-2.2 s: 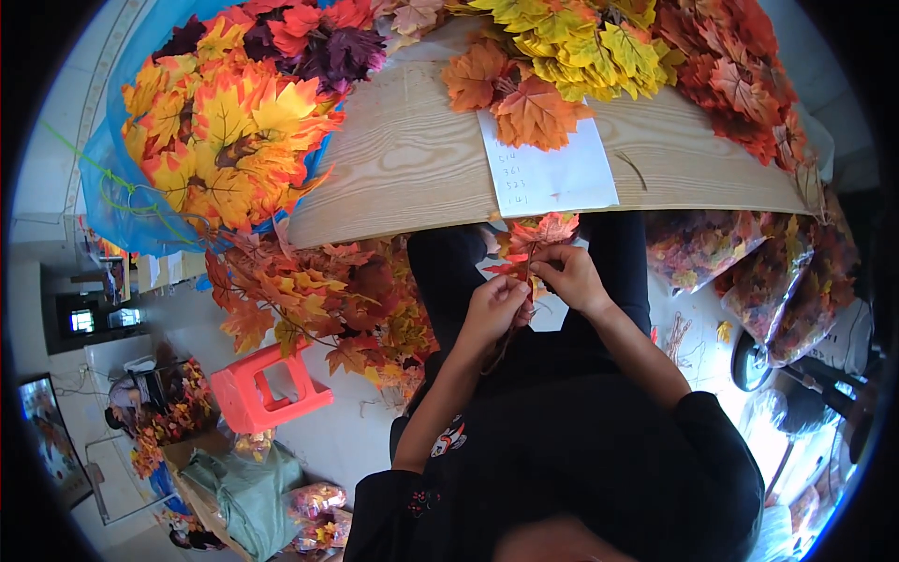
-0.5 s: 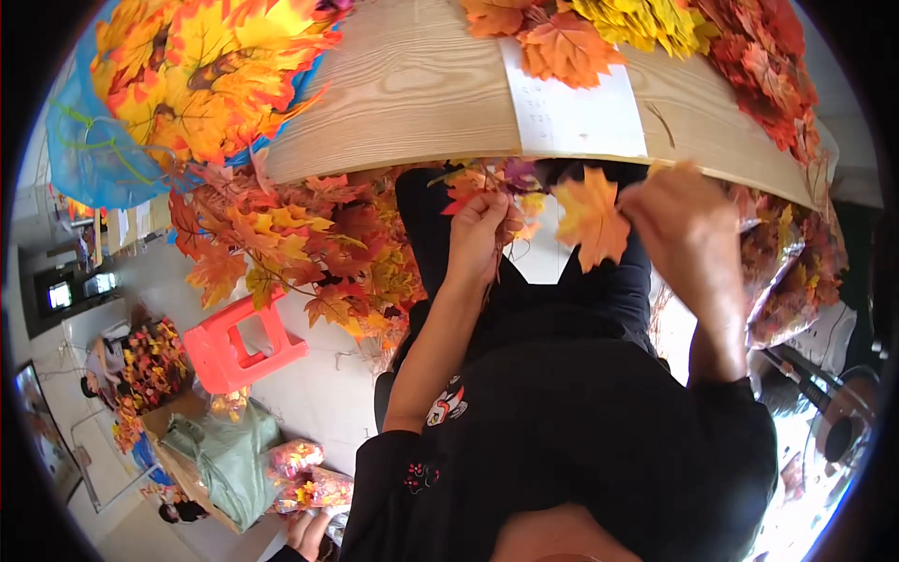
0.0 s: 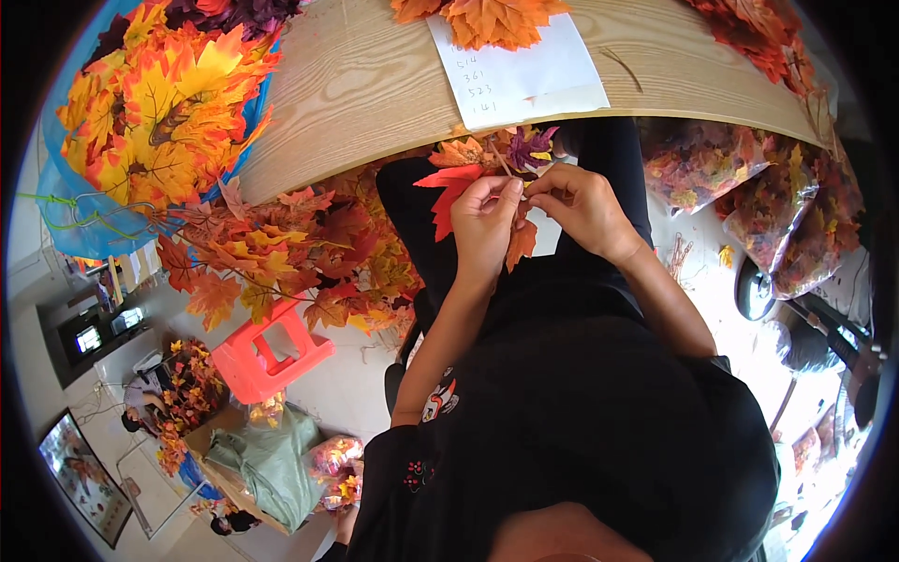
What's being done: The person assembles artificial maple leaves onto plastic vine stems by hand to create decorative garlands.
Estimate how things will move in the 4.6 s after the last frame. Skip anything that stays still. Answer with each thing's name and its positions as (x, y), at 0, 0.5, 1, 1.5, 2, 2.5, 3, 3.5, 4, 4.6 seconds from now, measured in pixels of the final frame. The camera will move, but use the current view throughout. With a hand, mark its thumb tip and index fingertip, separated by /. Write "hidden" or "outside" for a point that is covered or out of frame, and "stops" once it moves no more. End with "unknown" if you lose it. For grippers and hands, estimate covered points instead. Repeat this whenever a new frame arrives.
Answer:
plastic vine stem with maple leaves: (492, 176) (494, 178) (517, 177) (519, 188) (505, 173) (509, 174) (506, 175) (503, 177) (474, 166) (480, 165)
yellow-orange maple leaf: (521, 240) (527, 244) (539, 196) hidden hidden hidden hidden hidden hidden hidden
rust-red maple leaf: hidden hidden hidden hidden outside outside outside outside (534, 216) (507, 224)
left hand: (517, 183)/(521, 185) (523, 188)/(526, 191) (518, 209)/(533, 209) (503, 205)/(507, 203) (489, 198)/(497, 189) (486, 197)/(493, 190) (486, 200)/(492, 192) (485, 203)/(491, 197) (479, 174)/(484, 174) (499, 177)/(502, 179)
right hand: (540, 198)/(537, 191) (535, 198)/(534, 197) (547, 160)/(550, 154) (594, 107)/(589, 96) outside outside outside unknown

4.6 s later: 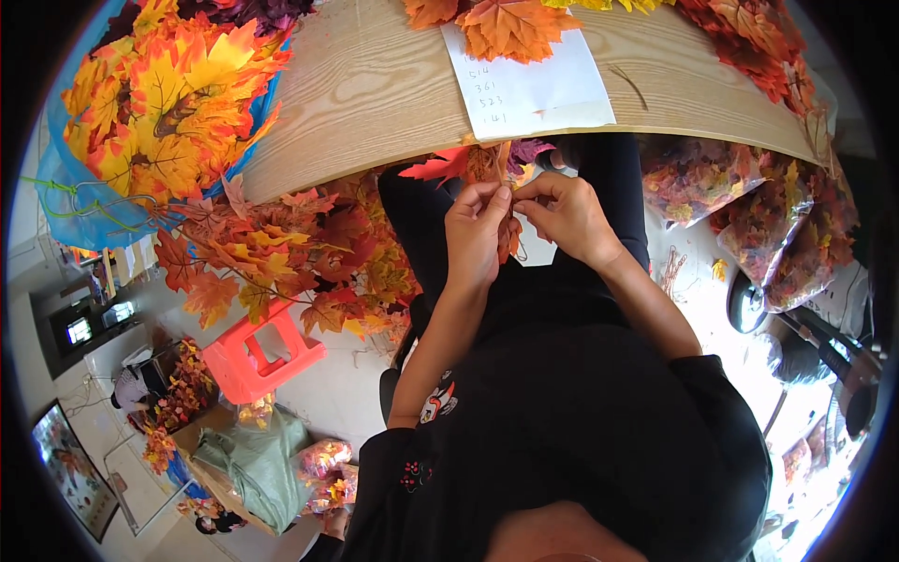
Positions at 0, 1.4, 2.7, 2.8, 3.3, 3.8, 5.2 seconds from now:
plastic vine stem with maple leaves: (486, 174) (493, 191) (489, 186) (486, 186) (484, 184) (478, 179) (497, 182)
yellow maple leaf with red tips: hidden hidden (217, 94) (212, 96) (209, 72) (631, 187) (516, 236)
left hand: (504, 187)/(507, 189) (512, 195)/(522, 188) (497, 193)/(512, 191) (496, 197)/(511, 194) (494, 193)/(499, 196) (476, 178)/(481, 176) (514, 213)/(514, 207)
right hand: (521, 204)/(522, 202) (393, 135)/(386, 128) (178, 96)/(175, 95) (168, 103)/(168, 102) (196, 20)/(203, 17) (547, 204)/(549, 200) (524, 196)/(526, 197)

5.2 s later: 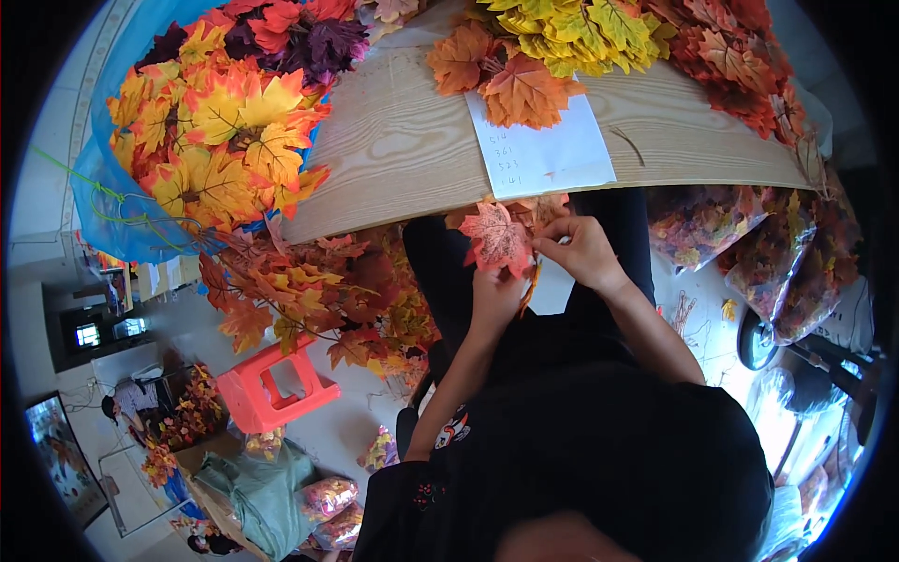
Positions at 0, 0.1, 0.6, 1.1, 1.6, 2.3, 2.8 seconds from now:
plastic vine stem with maple leaves: (514, 236) (521, 230) (514, 246) (508, 242) (524, 227) stops
yellow maple leaf with red tips: (531, 285) (564, 249) (558, 218) (536, 208) (580, 204) stops
orange maple leaf: (528, 93) (528, 93) (507, 97) (517, 112) (529, 273) (551, 301) (543, 282)
left hand: (529, 265)/(529, 259) (535, 265)/(536, 259) (522, 247)/(525, 236) (498, 243)/(499, 237) (521, 232)/(519, 228) (513, 229)/(517, 229) (508, 234)/(515, 232)
right hand: (538, 249)/(540, 249) (550, 234)/(552, 233) (493, 70)/(500, 63) (504, 76)/(510, 67) (537, 262)/(544, 260) (549, 275)/(550, 267) (536, 254)/(533, 251)

